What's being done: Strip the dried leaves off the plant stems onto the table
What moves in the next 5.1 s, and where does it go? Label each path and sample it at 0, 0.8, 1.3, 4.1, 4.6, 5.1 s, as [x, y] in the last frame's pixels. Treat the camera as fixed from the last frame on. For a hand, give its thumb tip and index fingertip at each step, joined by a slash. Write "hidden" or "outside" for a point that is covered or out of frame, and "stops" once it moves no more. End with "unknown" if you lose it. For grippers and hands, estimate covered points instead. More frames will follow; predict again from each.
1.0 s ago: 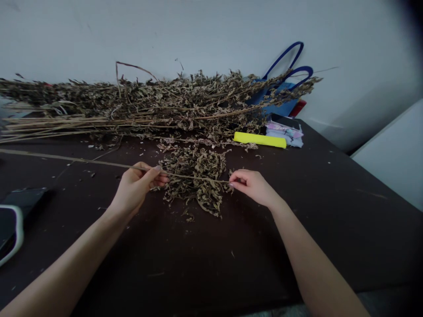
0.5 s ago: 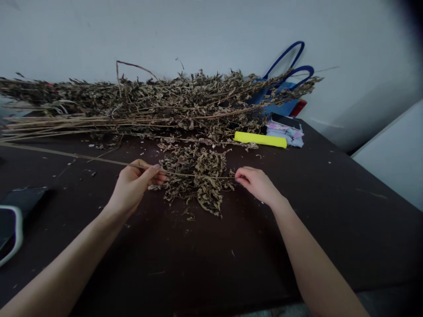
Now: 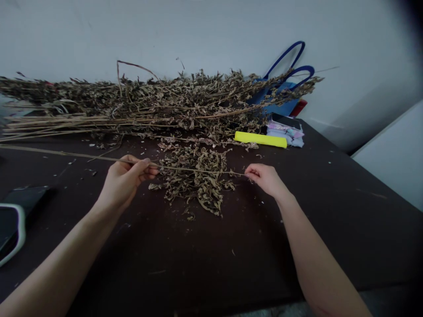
left hand: [152, 162]/[142, 166] [144, 159]/[134, 163] [145, 159]/[135, 162] [179, 182]/[176, 171] [166, 175]/[167, 170] [163, 173]/[165, 169]
right hand: [248, 175]/[247, 177] [239, 177]/[235, 176] [244, 166]/[242, 169] unknown

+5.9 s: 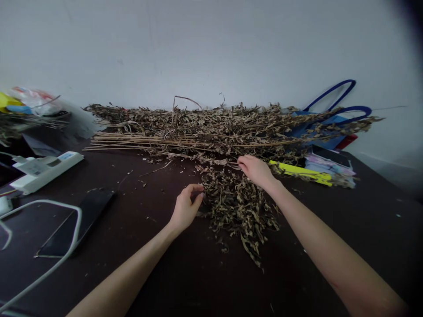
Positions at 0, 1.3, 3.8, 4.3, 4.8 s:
long dried leafy stem: [254, 167] [268, 197] [253, 203] stops
left hand: [202, 194]/[204, 190] [200, 190]/[201, 190] [193, 184]/[197, 185] stops
right hand: [241, 164]/[239, 166] [279, 203]/[274, 201] unknown

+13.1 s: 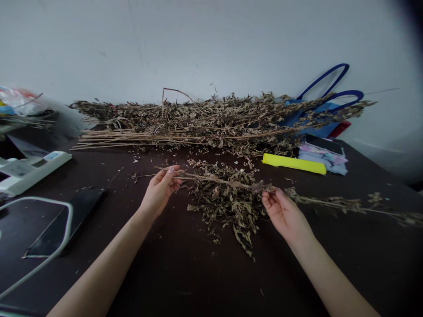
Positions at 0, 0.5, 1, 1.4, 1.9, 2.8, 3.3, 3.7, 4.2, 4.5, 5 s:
left hand: [175, 171]/[179, 168] [170, 169]/[173, 166] [173, 170]/[176, 172] [187, 185]/[190, 186] [179, 171]/[183, 178] [188, 181]/[189, 183] [194, 189]/[194, 194] [200, 195]/[202, 195] [197, 189]/[191, 186] [196, 188]/[191, 177] [200, 188]/[200, 184]

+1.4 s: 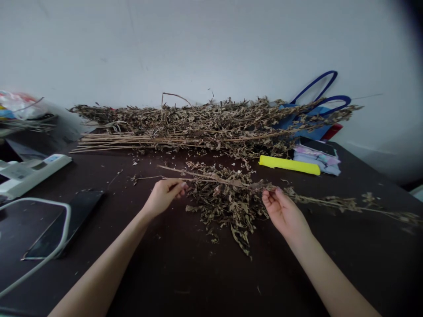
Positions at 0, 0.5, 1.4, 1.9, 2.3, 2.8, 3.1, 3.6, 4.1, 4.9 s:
long dried leafy stem: [272, 189] [271, 191] [268, 191] stops
left hand: [185, 185]/[189, 187] [178, 172]/[181, 179] [187, 181]/[188, 184] [193, 190]/[192, 195] [198, 195]/[201, 196] [196, 190]/[189, 187] [194, 188]/[189, 178] [198, 189]/[198, 184] [198, 190]/[198, 189] [204, 199]/[204, 199]

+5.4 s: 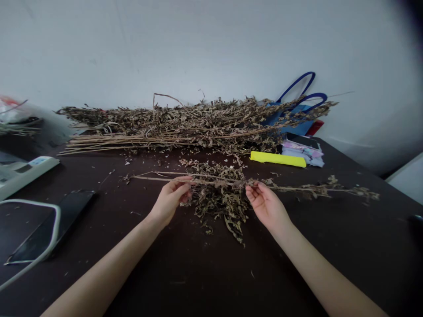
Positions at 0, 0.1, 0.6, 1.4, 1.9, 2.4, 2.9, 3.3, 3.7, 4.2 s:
long dried leafy stem: [251, 185] [251, 185] [251, 187] [246, 188] [246, 187] [242, 188] [240, 188] [249, 187] [245, 188] [228, 197]
left hand: [192, 186]/[193, 181] [194, 186]/[193, 177] [199, 189]/[200, 188] [200, 194]/[195, 195] [200, 196]/[199, 193] [197, 190]/[197, 185] [199, 193]/[198, 193] [196, 195]/[197, 192] [201, 194]/[200, 181] [208, 200]/[209, 192]
right hand: [257, 184]/[258, 184] [257, 185]/[257, 184] [256, 185]/[255, 184] [256, 184]/[254, 185] [259, 183]/[256, 184] [254, 185]/[252, 186] [254, 185]/[254, 187] [255, 185]/[255, 185] [253, 186]/[250, 186] [242, 194]/[236, 195]

